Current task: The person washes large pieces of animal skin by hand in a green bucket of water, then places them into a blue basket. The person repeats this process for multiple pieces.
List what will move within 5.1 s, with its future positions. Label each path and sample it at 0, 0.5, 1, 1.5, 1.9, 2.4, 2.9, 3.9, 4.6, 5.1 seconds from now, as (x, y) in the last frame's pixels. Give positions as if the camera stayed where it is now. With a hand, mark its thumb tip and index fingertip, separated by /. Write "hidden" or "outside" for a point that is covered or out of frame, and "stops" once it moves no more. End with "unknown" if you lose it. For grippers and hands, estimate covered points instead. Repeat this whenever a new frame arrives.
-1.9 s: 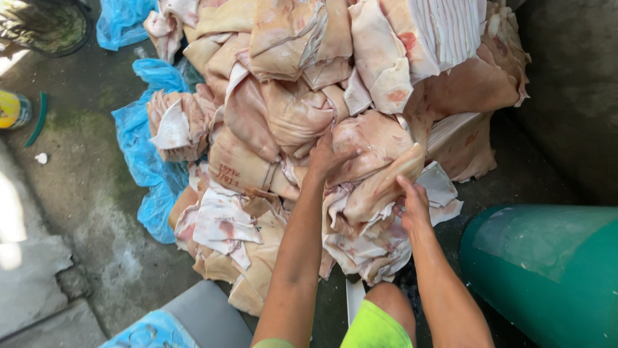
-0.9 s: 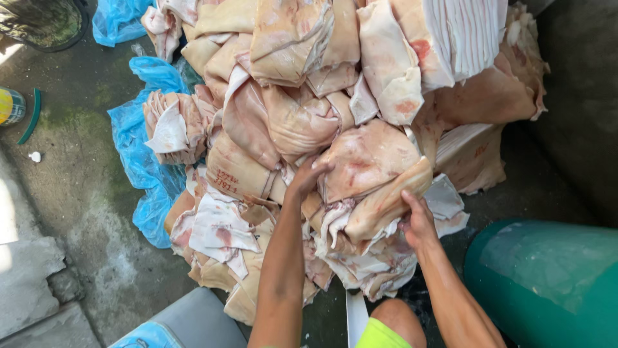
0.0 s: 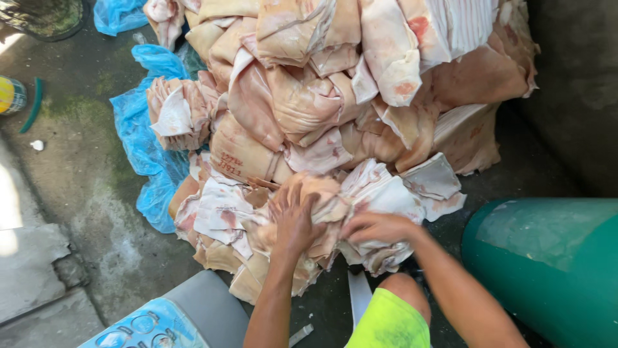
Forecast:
folded bundle of tan skins: (304, 220) (282, 232) (282, 232) (282, 232) (282, 232) (282, 232) (282, 232) hidden hidden hidden
thick stack of white skin sheets: (379, 213) (363, 216) (377, 207) (376, 199) (382, 167) (516, 158) outside outside outside outside
left hand: (325, 224)/(312, 192) (266, 206)/(252, 185) (351, 178)/(342, 172) (345, 181)/(338, 179) (331, 175)/(347, 180) (400, 193)/(364, 149) outside outside outside outside
right hand: (354, 241)/(346, 238) (424, 197)/(411, 201) (432, 215)/(404, 218) (426, 208)/(405, 205) (435, 163)/(417, 162) (566, 159)/(519, 148) outside outside outside outside

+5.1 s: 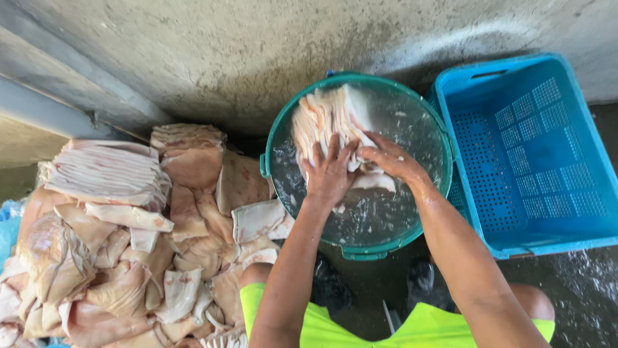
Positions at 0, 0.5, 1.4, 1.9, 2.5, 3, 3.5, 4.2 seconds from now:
thick stack of white skin sheets: (334, 133) (328, 148) (307, 155) stops
tan skin sheet with red marks: hidden (353, 129) (376, 135) (358, 144) (354, 148) (358, 151) (357, 152) (359, 104)
left hand: (361, 174)/(354, 141) (356, 178)/(342, 167) (333, 163)/(323, 149) (350, 171)/(336, 160) (328, 134)/(322, 121) (328, 153)/(316, 136) (321, 148)/(319, 145) (306, 153)/(304, 131)
right hand: (364, 155)/(361, 137) (350, 163)/(355, 154) (407, 141)/(402, 126) (398, 165)/(401, 140) (361, 150)/(376, 121) (341, 154)/(339, 130) (346, 144)/(368, 112) (356, 137)/(350, 127)

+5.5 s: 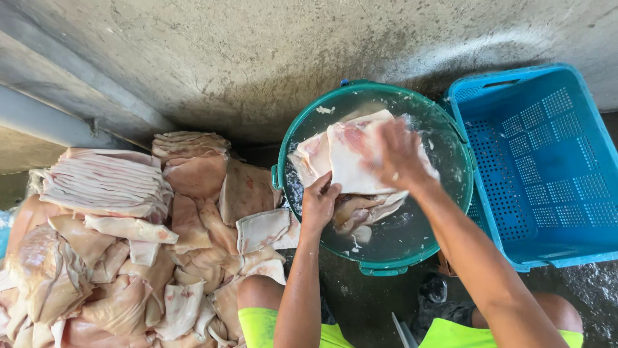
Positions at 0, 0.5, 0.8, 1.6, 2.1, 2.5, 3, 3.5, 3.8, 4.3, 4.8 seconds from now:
tan skin sheet with red marks: (372, 155) (376, 126) (348, 159) (346, 188) (347, 186) (352, 184) (390, 168) (341, 163) (333, 162) (335, 155) (334, 163)
tan skin sheet with white underside: hidden hidden hidden (393, 167) (405, 181) (404, 180) (432, 204) (392, 171) (382, 172) (383, 167) (389, 171)
left hand: (338, 186)/(335, 173) (349, 172)/(325, 147) (339, 175)/(334, 165) (337, 198)/(322, 187) (340, 200)/(321, 187) (340, 199)/(334, 189) (357, 166)/(352, 158) (329, 169)/(326, 159) (344, 164)/(313, 155) (341, 163)/(317, 157) (334, 162)/(311, 156)
right hand: (361, 167)/(375, 130) (390, 133)/(389, 120) (376, 122)/(371, 112) (361, 124)/(385, 114) (381, 136)/(375, 139) (390, 155)/(373, 153) (420, 145)/(387, 138) (365, 155)/(361, 135) (386, 157)/(384, 136) (379, 160)/(375, 139) (363, 159)/(364, 135)

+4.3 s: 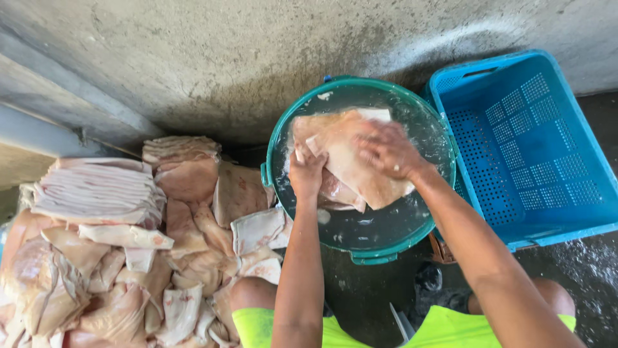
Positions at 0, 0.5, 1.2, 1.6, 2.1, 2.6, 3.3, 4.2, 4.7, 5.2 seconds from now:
tan skin sheet with red marks: (321, 150) (320, 158) (323, 164) (333, 177) (340, 183) (342, 186) (344, 183) (335, 165) (343, 160) (498, 140)
tan skin sheet with white underside: (367, 159) (374, 163) (388, 161) (358, 132) (361, 137) (360, 139) (362, 133) (334, 152) (344, 150) (502, 135)
left hand: (326, 157)/(304, 153) (319, 158)/(298, 153) (311, 157)/(304, 159) (295, 154)/(298, 151) (322, 160)/(304, 152) (315, 158)/(304, 153) (309, 154)/(304, 153) (302, 153)/(307, 151) (318, 160)/(314, 151) (472, 171)/(453, 129)
right hand: (362, 153)/(358, 133) (347, 153)/(348, 130) (388, 145)/(402, 138) (368, 169)/(361, 154) (331, 149)/(324, 135) (325, 151)/(330, 125) (346, 164)/(348, 129) (361, 147)/(367, 142) (359, 152)/(363, 145) (540, 147)/(550, 120)

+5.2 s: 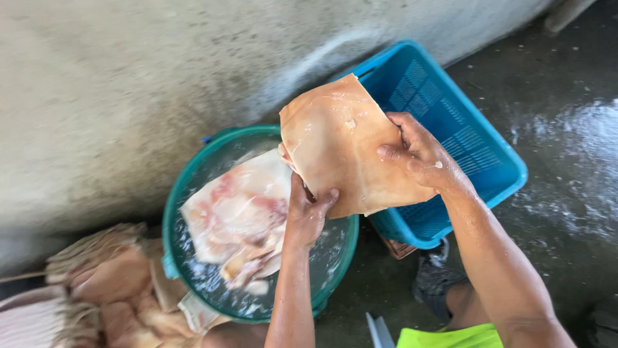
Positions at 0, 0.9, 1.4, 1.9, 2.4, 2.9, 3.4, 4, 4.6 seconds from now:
thick stack of white skin sheets: (241, 217) (241, 217) (241, 217) (241, 217) (237, 210) (227, 218) (230, 211) (236, 217) (253, 220)
tan skin sheet with red marks: (346, 155) (377, 115) (372, 126) stops
tan skin sheet with white underside: (350, 147) (378, 110) (379, 119) stops
left hand: (337, 190)/(309, 155) (376, 132)/(361, 122) (381, 140)/(362, 134) (398, 106)/(381, 86) (258, 190)/(228, 178) (234, 201)/(194, 208) (238, 218)/(194, 208) (244, 218)/(199, 210) (229, 217)/(220, 206)
right hand: (380, 150)/(382, 121) (397, 108)/(401, 101) (400, 122)/(397, 102) (400, 87)/(399, 80) (287, 164)/(287, 149) (266, 183)/(271, 158) (239, 157)/(253, 137) (226, 195)/(231, 170) (214, 219)/(229, 196)

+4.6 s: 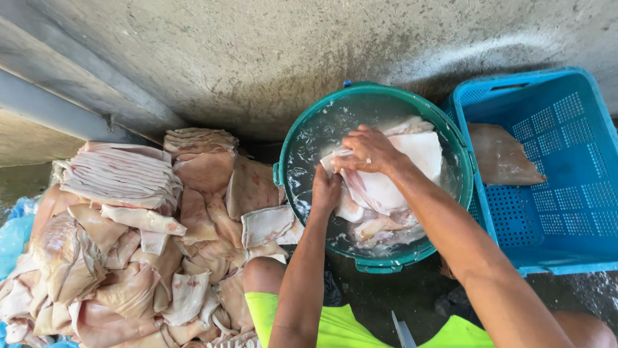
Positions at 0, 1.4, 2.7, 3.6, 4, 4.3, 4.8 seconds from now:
thick stack of white skin sheets: (386, 182) (380, 179) (362, 159) (341, 139) (343, 131) stops
folded pinkish skin sheet: hidden hidden hidden (370, 160) (376, 174) (390, 170) (383, 191)
left hand: (336, 172)/(333, 158) (330, 161)/(314, 150) (372, 186)/(376, 152) (358, 153)/(349, 130) (368, 158)/(358, 124) (371, 181)/(349, 154) (363, 183)/(368, 179)
right hand: (335, 165)/(353, 152) (437, 142)/(431, 152) (431, 142)/(416, 150) (385, 144)/(387, 130) (401, 163)/(396, 154) (425, 141)/(425, 140) (383, 174)/(403, 139)

